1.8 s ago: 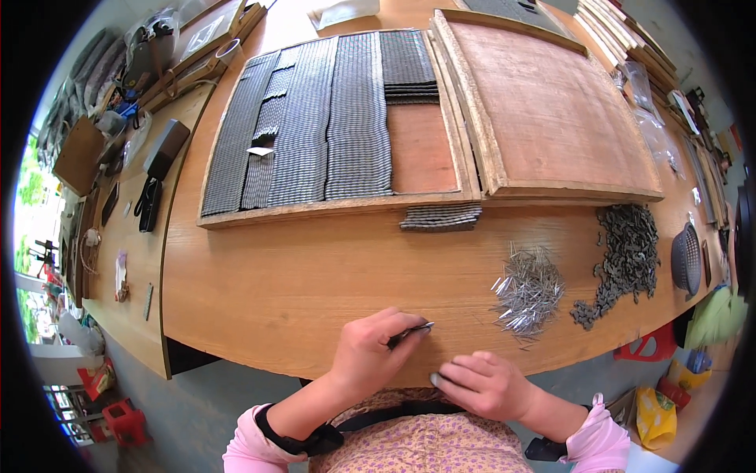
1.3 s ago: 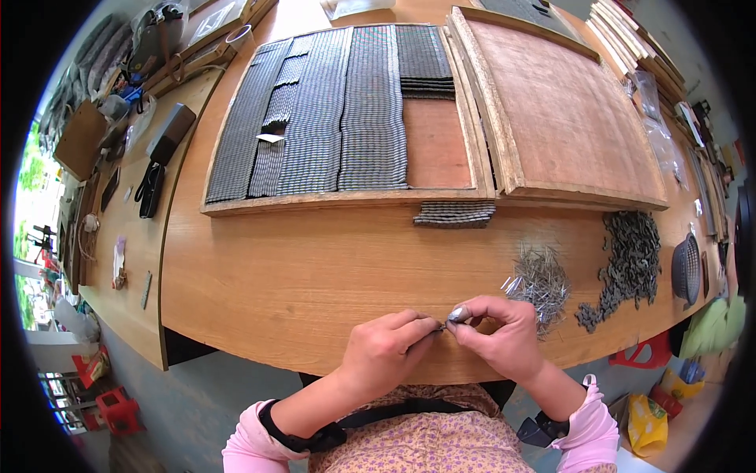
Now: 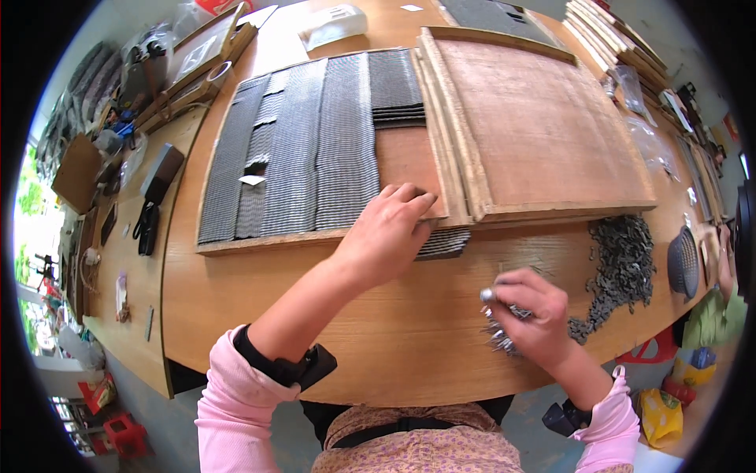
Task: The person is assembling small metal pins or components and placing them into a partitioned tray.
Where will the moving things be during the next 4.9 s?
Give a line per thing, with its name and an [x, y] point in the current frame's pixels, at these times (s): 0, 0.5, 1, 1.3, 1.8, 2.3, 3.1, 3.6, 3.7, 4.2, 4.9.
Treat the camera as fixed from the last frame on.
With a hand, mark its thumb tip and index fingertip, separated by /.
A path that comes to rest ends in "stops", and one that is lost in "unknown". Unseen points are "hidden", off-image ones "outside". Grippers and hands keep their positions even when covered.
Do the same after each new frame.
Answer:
dark metal link strip: hidden [389, 229] [426, 357] [427, 365] [409, 362] [413, 361] [414, 362] [411, 359] [415, 326] [427, 260] hidden
left hand: [425, 224]/[425, 209] [408, 228]/[410, 222] [442, 360]/[445, 350] [442, 368]/[444, 358] [418, 363]/[420, 352] [420, 362]/[423, 351] [420, 363]/[424, 350] [425, 357]/[431, 344] [421, 330]/[429, 319] [402, 219]/[405, 200] [388, 118]/[399, 93]
right hand: [493, 301]/[493, 294] [594, 263]/[599, 254] [489, 348]/[487, 334] [459, 373]/[461, 359] [451, 405]/[453, 381] [449, 355]/[445, 343] [439, 353]/[437, 346] [453, 357]/[451, 350] [463, 327]/[461, 318] [478, 290]/[479, 276] [590, 336]/[593, 332]

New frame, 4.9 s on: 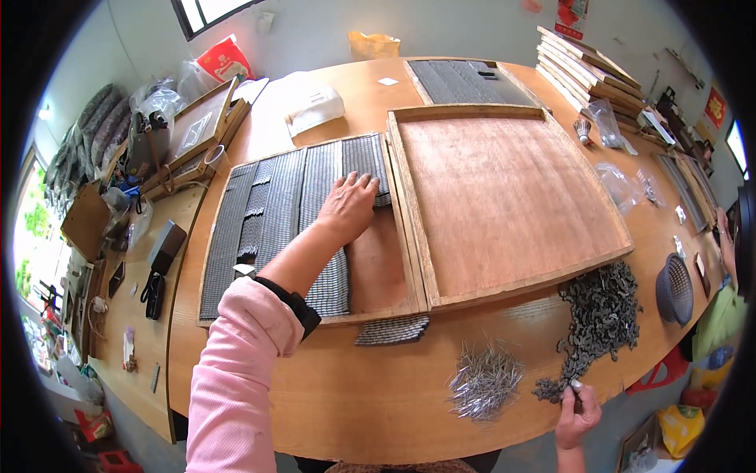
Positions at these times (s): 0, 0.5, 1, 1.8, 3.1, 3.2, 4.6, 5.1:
batch of dark metal link strips: [373, 187] [371, 193] [372, 196] [378, 277] [379, 284] stops
dark metal link strip: hidden hidden hidden hidden [383, 437] [383, 438] [375, 424] [376, 425]
left hand: [364, 205]/[373, 179] [367, 211]/[365, 171] [366, 220]/[364, 177] [363, 302]/[383, 246] [403, 439]/[406, 427] [402, 439]/[405, 429] [378, 427]/[379, 418] [378, 429]/[380, 417]
right hand: [570, 390]/[573, 385] [567, 390]/[569, 387] [565, 389]/[569, 386] [559, 384]/[565, 380] [420, 439]/[415, 433] [419, 441]/[414, 435] [391, 420]/[391, 414] [390, 421]/[391, 414]

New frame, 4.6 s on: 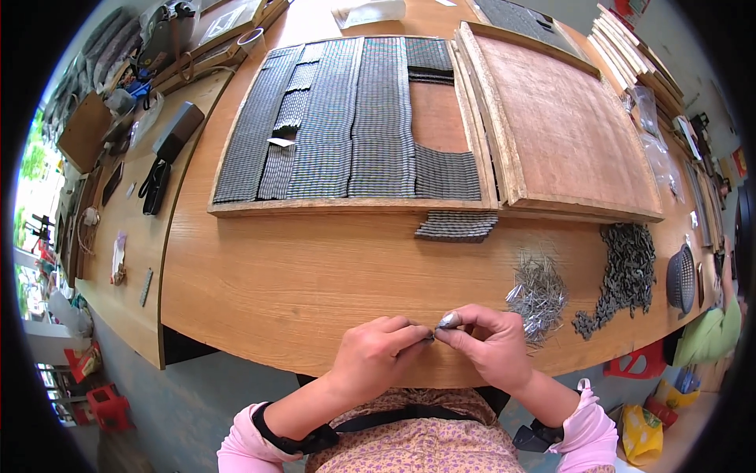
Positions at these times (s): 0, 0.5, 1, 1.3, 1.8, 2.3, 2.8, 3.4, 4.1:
dark metal link strip: [423, 338] [425, 340] [426, 342] [423, 341] [462, 239] [446, 239] stops
dark metal link strip: hidden hidden hidden hidden hidden [450, 147] [443, 159] [456, 341] [427, 341]
left hand: [422, 343]/[426, 332] [421, 346]/[426, 331] [422, 349]/[428, 334] [424, 346]/[431, 331] [427, 244]/[431, 235] [452, 155]/[454, 145] [446, 163]/[444, 162] [466, 345]/[467, 337] [432, 344]/[437, 335]
right hand: [441, 335]/[441, 327] [441, 335]/[444, 327] [442, 343]/[445, 332] [446, 348]/[442, 338] [484, 247]/[483, 238] [592, 276]/[594, 262] [589, 275]/[589, 260] [545, 303]/[548, 288] [496, 332]/[501, 310]

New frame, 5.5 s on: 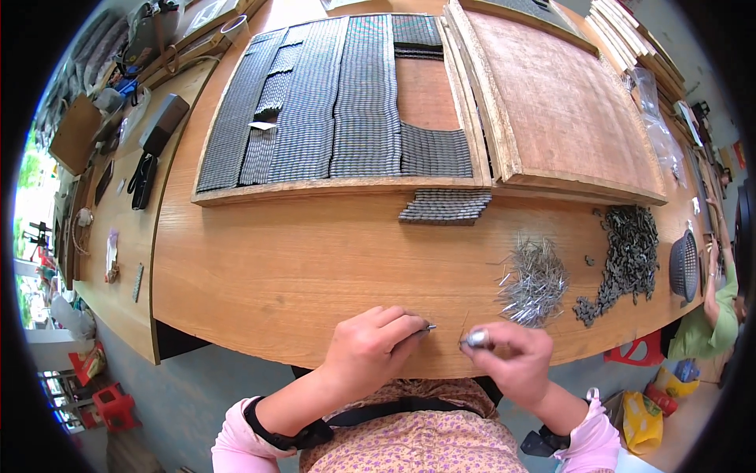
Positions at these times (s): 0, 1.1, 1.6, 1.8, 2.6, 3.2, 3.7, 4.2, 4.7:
dark metal link strip: [412, 335] [430, 301] [439, 224] stops
dark metal link strip: hidden hidden hidden hidden [447, 331] [426, 338] stops
left hand: [417, 335]/[422, 325] [433, 304]/[438, 292] [427, 184]/[434, 158] [442, 140]/[449, 119] [460, 337]/[464, 319] [439, 347]/[444, 336] [421, 341]/[426, 332] stops
right hand: [461, 354]/[465, 346] [473, 302]/[472, 292] [510, 270]/[513, 259] [589, 265]/[592, 256] [487, 331]/[492, 317] [469, 357]/[473, 337] [467, 389]/[463, 378] [448, 333]/[449, 325] [442, 349]/[444, 335]

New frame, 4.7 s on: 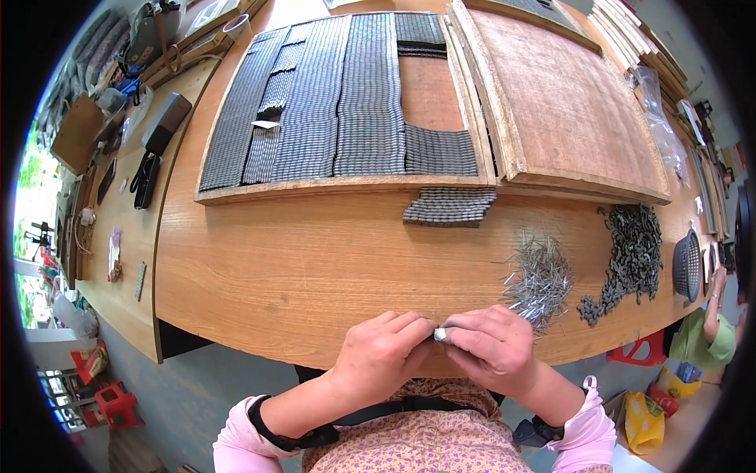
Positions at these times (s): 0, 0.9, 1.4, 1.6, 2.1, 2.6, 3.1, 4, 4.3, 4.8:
dark metal link strip: [426, 337] [442, 226] [442, 226] [442, 226] [442, 226] [442, 226] [442, 226] [442, 226] [442, 226] hidden
dark metal link strip: hidden hidden [432, 120] [430, 100] [447, 338] [416, 333] [428, 329] [429, 328] [425, 318] [439, 230]
left hand: [425, 342]/[431, 330] [422, 206]/[431, 186] [444, 126]/[443, 120] [449, 109]/[448, 107] [457, 344]/[463, 327] [427, 334]/[431, 323] [425, 335]/[429, 324] [426, 339]/[434, 325] [435, 317]/[445, 302] [422, 211]/[436, 189]
right hand: [446, 348]/[448, 334] [497, 256]/[499, 244] [596, 229]/[596, 218] [595, 239]/[599, 231] [483, 344]/[488, 326] [470, 357]/[471, 329] [467, 348]/[464, 332] [448, 343]/[443, 332] [468, 323]/[461, 311] [496, 259]/[493, 245]

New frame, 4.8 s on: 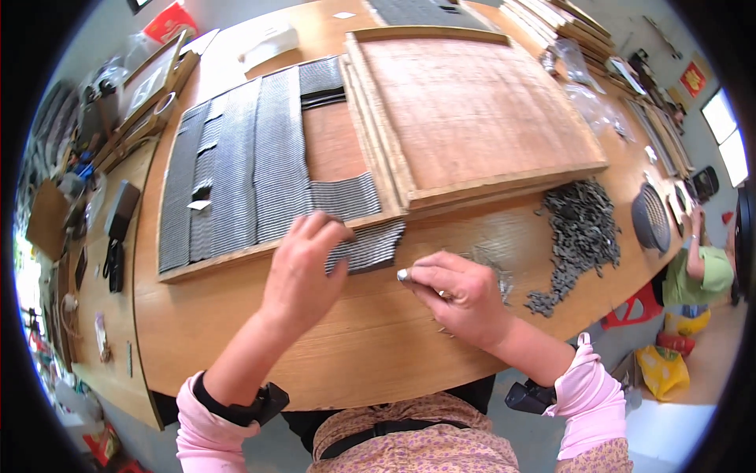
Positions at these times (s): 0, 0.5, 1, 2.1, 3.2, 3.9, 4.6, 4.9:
dark metal link strip: hidden [343, 172] [384, 315] [354, 349] [360, 347] [360, 346] [360, 272] [360, 272]
left hand: [341, 256]/[348, 233] [353, 176]/[353, 167] [403, 312]/[402, 305] [368, 347]/[368, 335] [372, 349]/[372, 340] [383, 348]/[387, 331] [349, 211]/[353, 177] [355, 178]/[358, 168]
right hand: [420, 284]/[412, 272] [544, 230]/[537, 220] [463, 310]/[468, 289] [417, 403]/[409, 382] [387, 342]/[388, 332] [406, 348]/[393, 341] [420, 293]/[413, 280] [557, 247]/[554, 235]

